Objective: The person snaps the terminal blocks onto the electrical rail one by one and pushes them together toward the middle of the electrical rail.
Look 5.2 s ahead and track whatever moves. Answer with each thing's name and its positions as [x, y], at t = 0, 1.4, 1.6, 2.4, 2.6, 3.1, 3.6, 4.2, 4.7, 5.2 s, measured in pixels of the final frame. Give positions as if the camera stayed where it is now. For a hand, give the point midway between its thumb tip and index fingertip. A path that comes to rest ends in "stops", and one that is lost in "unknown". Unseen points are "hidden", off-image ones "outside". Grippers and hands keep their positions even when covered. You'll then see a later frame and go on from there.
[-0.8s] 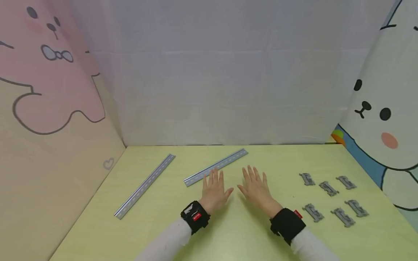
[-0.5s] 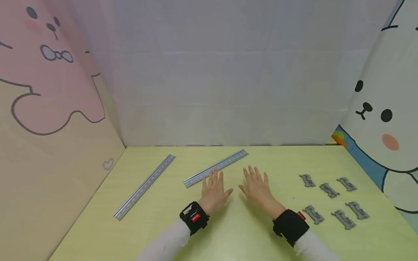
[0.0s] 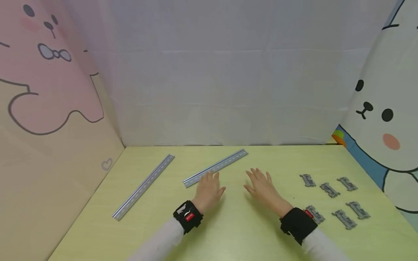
short silver metal rail: [216, 167] [216, 167] [216, 167] [226, 173] [227, 173] [226, 173] [226, 180] [233, 180] [240, 179] [242, 179]
left hand: [220, 181] [197, 179] [197, 179] [202, 181] [202, 181] [203, 183] [203, 185] [208, 183] [213, 180] [214, 179]
right hand: [245, 179] [257, 181] [257, 181] [261, 181] [261, 181] [258, 174] [251, 175] [257, 180] [264, 180] [264, 179]

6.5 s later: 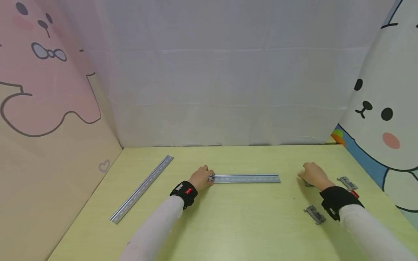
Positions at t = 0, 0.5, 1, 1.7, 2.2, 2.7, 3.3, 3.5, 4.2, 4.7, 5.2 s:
gray terminal block: [308, 182] [308, 182] [306, 180] [303, 178] [298, 176] [282, 172] [263, 172] [256, 172] [240, 176] [232, 177] [228, 179]

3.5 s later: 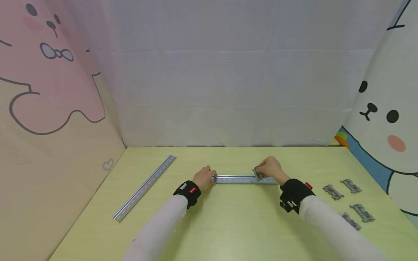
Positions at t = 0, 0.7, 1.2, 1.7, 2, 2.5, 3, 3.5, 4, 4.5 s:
gray terminal block: [258, 173] [242, 176] [234, 178] [230, 180] [228, 178] stops
right hand: [257, 170] [242, 173] [233, 174] [230, 176] [229, 175] [228, 174] [228, 173] [227, 169] [227, 168] [225, 173]

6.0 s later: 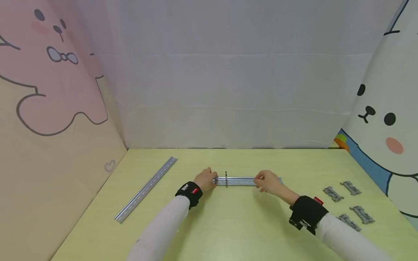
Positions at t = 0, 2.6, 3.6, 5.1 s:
gray terminal block: hidden [314, 216] [304, 211] [261, 188]
right hand: [254, 182] [311, 216] [301, 208] [261, 185]

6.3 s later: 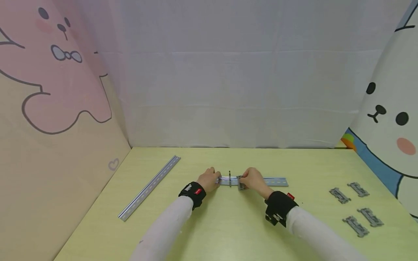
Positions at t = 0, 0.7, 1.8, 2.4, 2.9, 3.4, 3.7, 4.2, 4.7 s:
right hand: [242, 181] [239, 179] [237, 175] [236, 176] [236, 176] [235, 175] [239, 172] [255, 172] [274, 177]

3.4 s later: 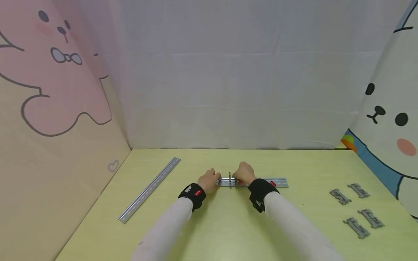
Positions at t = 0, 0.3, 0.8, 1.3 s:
right hand: [235, 176] [239, 174] [255, 174] [274, 179]

